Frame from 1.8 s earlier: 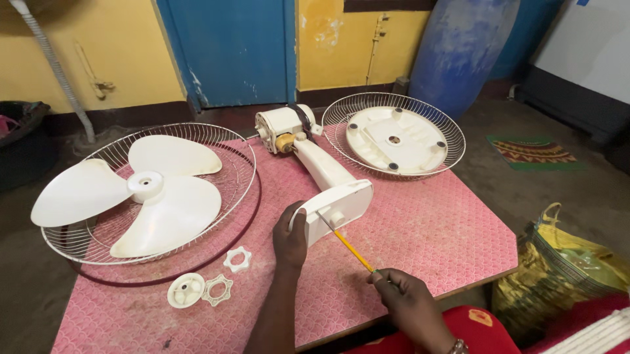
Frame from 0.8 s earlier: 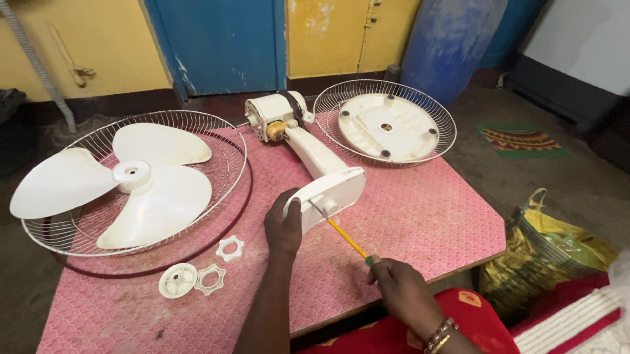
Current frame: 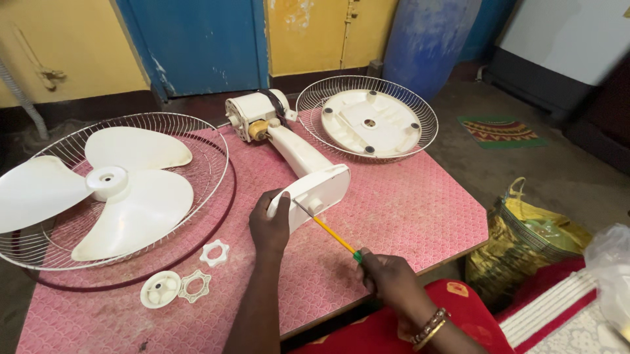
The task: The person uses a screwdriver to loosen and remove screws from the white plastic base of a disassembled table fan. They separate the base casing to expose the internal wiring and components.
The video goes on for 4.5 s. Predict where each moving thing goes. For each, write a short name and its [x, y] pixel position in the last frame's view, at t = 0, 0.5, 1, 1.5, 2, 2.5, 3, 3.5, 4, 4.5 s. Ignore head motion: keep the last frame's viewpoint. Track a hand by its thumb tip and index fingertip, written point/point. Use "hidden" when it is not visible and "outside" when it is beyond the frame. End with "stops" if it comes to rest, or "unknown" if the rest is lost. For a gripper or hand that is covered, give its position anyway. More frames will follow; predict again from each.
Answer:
right hand: [363, 252]/[361, 281] [364, 251]/[361, 273] [359, 254]/[369, 269] [359, 261]/[363, 276] [354, 262]/[357, 285] [363, 259]/[362, 286] [362, 259]/[354, 283] [370, 259]/[363, 270] [363, 262]/[361, 274] [363, 261]/[364, 280]

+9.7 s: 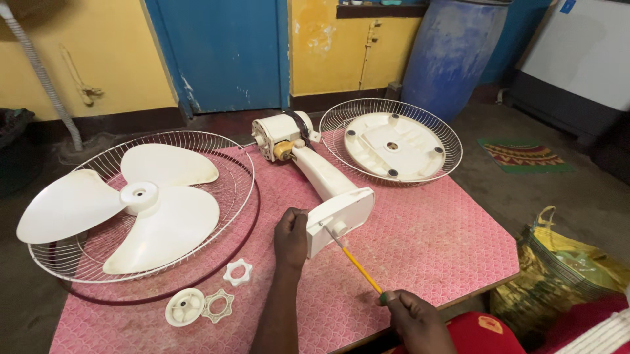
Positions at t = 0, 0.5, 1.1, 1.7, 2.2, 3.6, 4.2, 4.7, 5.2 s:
yellow screwdriver with green handle: [365, 274] [364, 275] [362, 274] [363, 273] [363, 272] [380, 254] [393, 192] [368, 188] [371, 205]
white fan stand with motor: [321, 173] [321, 173] [321, 173] [321, 173] [321, 172] [331, 174] [335, 176] stops
left hand: [303, 215]/[309, 217] [303, 214]/[309, 217] [303, 214]/[310, 216] [303, 214]/[310, 216] [304, 214]/[311, 216] [320, 232]/[331, 220] [325, 227]/[327, 225] [331, 228]/[334, 224] [357, 248]/[357, 245]
right hand: [391, 295]/[382, 304] [387, 295]/[377, 306] [386, 295]/[375, 304] [387, 294]/[377, 305] [387, 293]/[378, 303] [403, 273]/[408, 278] [404, 211]/[402, 218] [378, 213]/[374, 206] [371, 222]/[365, 223]

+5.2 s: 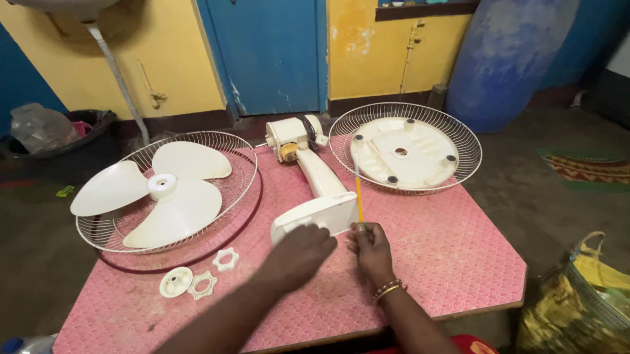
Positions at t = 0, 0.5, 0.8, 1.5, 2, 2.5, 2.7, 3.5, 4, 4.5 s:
yellow screwdriver with green handle: [360, 211] [383, 210] [392, 214] [375, 209] [373, 212] [374, 212] [377, 220] [376, 245] stops
left hand: [323, 251]/[325, 247] [359, 255]/[351, 240] [352, 244]/[350, 246] [169, 278]/[169, 274] [155, 289]/[158, 287] [221, 229]/[213, 221] [302, 203]/[297, 190] [331, 204]/[335, 189] stops
right hand: [358, 229]/[354, 229] [378, 227]/[370, 234] [389, 226]/[377, 234] [373, 226]/[368, 235] [372, 228]/[367, 237] [376, 231]/[376, 236] [386, 241]/[387, 243] [392, 266]/[394, 265] [391, 264]/[390, 266] [395, 262]/[389, 273]

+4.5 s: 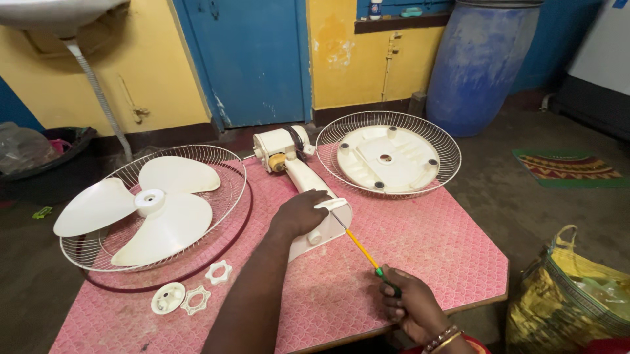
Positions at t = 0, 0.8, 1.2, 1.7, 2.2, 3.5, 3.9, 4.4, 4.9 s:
yellow screwdriver with green handle: [365, 254] [367, 252] [366, 253] [366, 252] [366, 253] [374, 245] [376, 249] [367, 251] [380, 244]
left hand: [325, 212]/[326, 197] [327, 212]/[326, 196] [326, 211]/[328, 197] [326, 211]/[327, 197] [327, 212]/[328, 197] [327, 212]/[328, 196] [328, 214]/[330, 197] [309, 214]/[309, 204] [318, 212]/[314, 210]
right hand: [387, 268]/[382, 279] [382, 272]/[386, 271] [381, 273]/[385, 273] [381, 272]/[384, 272] [380, 275]/[383, 274] [393, 260]/[400, 275] [389, 265]/[400, 270] [384, 266]/[392, 286] [396, 258]/[403, 277]

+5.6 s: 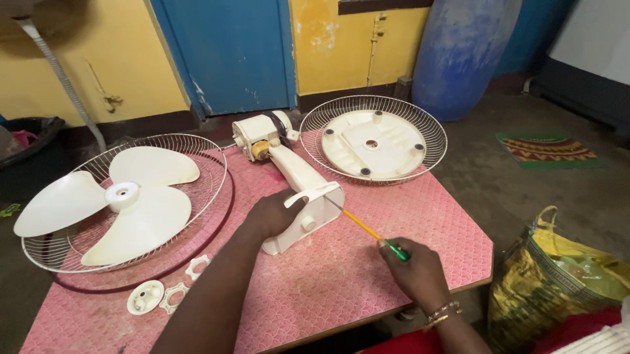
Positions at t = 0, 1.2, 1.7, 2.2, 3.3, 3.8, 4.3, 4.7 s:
right hand: [385, 246]/[387, 251] [385, 245]/[385, 263] [379, 249]/[384, 265] [379, 255]/[390, 261] [373, 260]/[383, 274] [379, 258]/[384, 269] [377, 255]/[380, 278] [382, 250]/[375, 275]

